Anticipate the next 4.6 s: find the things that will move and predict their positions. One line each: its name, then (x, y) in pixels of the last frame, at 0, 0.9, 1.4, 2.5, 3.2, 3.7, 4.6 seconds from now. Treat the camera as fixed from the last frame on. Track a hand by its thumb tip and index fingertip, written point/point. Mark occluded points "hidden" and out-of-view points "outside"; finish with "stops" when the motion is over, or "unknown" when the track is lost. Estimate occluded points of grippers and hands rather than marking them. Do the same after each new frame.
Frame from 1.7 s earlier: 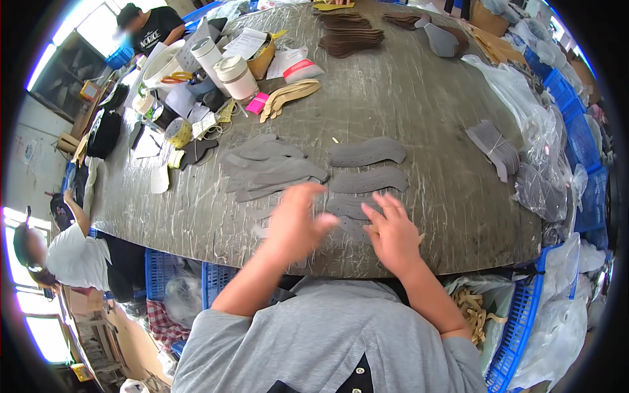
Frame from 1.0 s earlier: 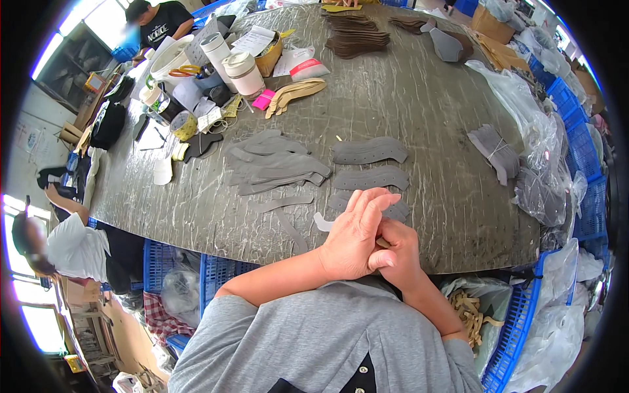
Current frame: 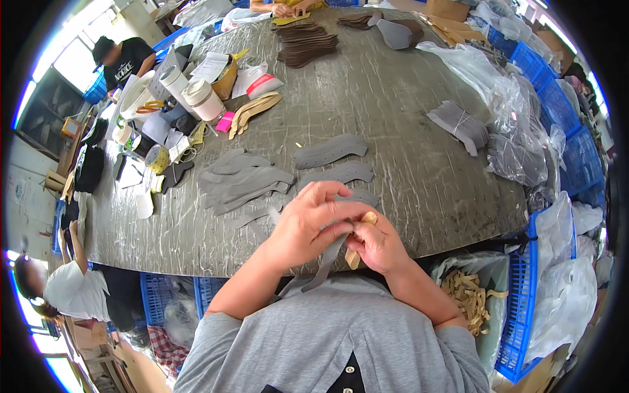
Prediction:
narrow gray adhesive strip: (327, 261) (339, 212) (345, 240) (342, 242) (340, 243) (335, 180) (335, 180)
curved gray perforated shoe piece: (334, 232) (334, 232) (334, 232) (334, 232) (339, 239) (335, 176) (335, 176)
bunch of tan backing paper: (358, 246) (422, 246) (398, 258) (388, 238) (422, 262) (402, 227) (359, 252)
left hand: (349, 225)/(353, 210) (297, 210)/(293, 212) (309, 241)/(305, 240) (310, 242)/(305, 241) (311, 242)/(308, 241) (228, 198)/(218, 196) (342, 217)/(355, 203)
right hand: (354, 224)/(353, 226) (370, 247)/(373, 235) (381, 237)/(384, 232) (377, 235)/(382, 232) (380, 250)/(362, 236) (354, 220)/(349, 204) (355, 227)/(354, 230)

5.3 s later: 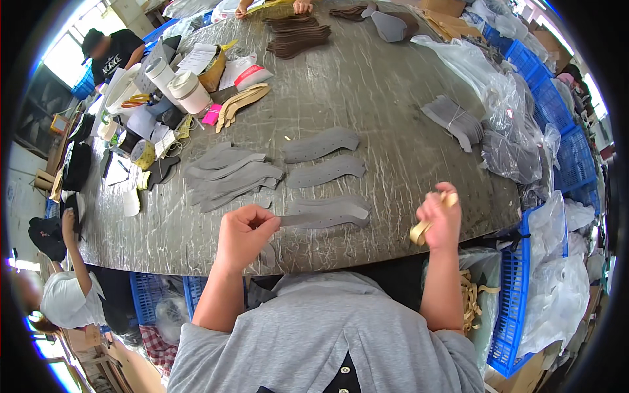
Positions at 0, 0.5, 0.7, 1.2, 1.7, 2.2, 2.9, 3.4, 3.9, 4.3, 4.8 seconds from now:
narrow gray adhesive strip: (322, 215) (328, 218) (328, 219) (328, 219) (329, 218) (321, 209) (324, 175) stops
narrow gray adhesive strip: hidden hidden hidden hidden hidden hidden hidden hidden (325, 227) (330, 255) (335, 251)
curved gray perforated shoe piece: (326, 206) (326, 206) (326, 206) (326, 206) (330, 210) (321, 206) (324, 171) stops
bunch of tan backing paper: (429, 222) (377, 240) (374, 242) (374, 237) (414, 244) (391, 238) hidden hidden (343, 247) (346, 246) (349, 247)
left hand: (277, 221)/(275, 223) (291, 221)/(287, 223) (294, 221)/(287, 221) (294, 220)/(288, 221) (295, 219)/(289, 219) (273, 213)/(267, 216) (353, 253)/(341, 187) (349, 248)/(341, 185) (292, 200)/(345, 184) (319, 201)/(346, 195) (335, 218)/(346, 210)
right hand: (431, 193)/(431, 192) (362, 214)/(370, 215) (362, 215)/(369, 216) (362, 216)/(370, 216) (368, 229)/(361, 217) (384, 218)/(384, 214) (321, 238)/(323, 232) (327, 237)/(328, 229) (326, 231)/(328, 228) (331, 223)/(332, 226) (341, 219)/(338, 217)

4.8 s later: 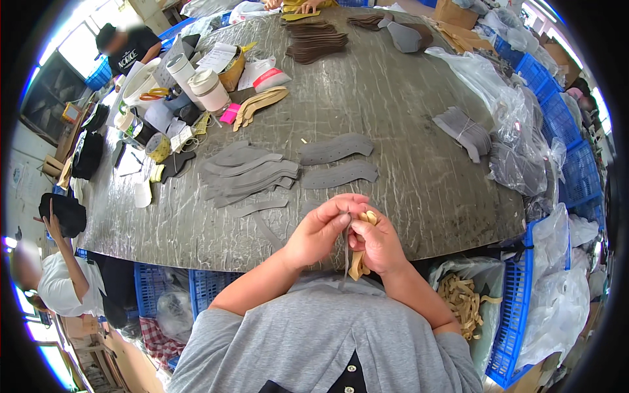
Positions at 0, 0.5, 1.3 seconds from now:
narrow gray adhesive strip: (347, 251) (349, 231) (339, 210)
bunch of tan backing paper: (360, 248) (454, 263) (392, 223)
left hand: (348, 219)/(360, 212) (312, 231)/(314, 227) (300, 215)/(298, 211)
right hand: (353, 221)/(351, 218) (470, 250)/(469, 249) (377, 219)/(379, 220)

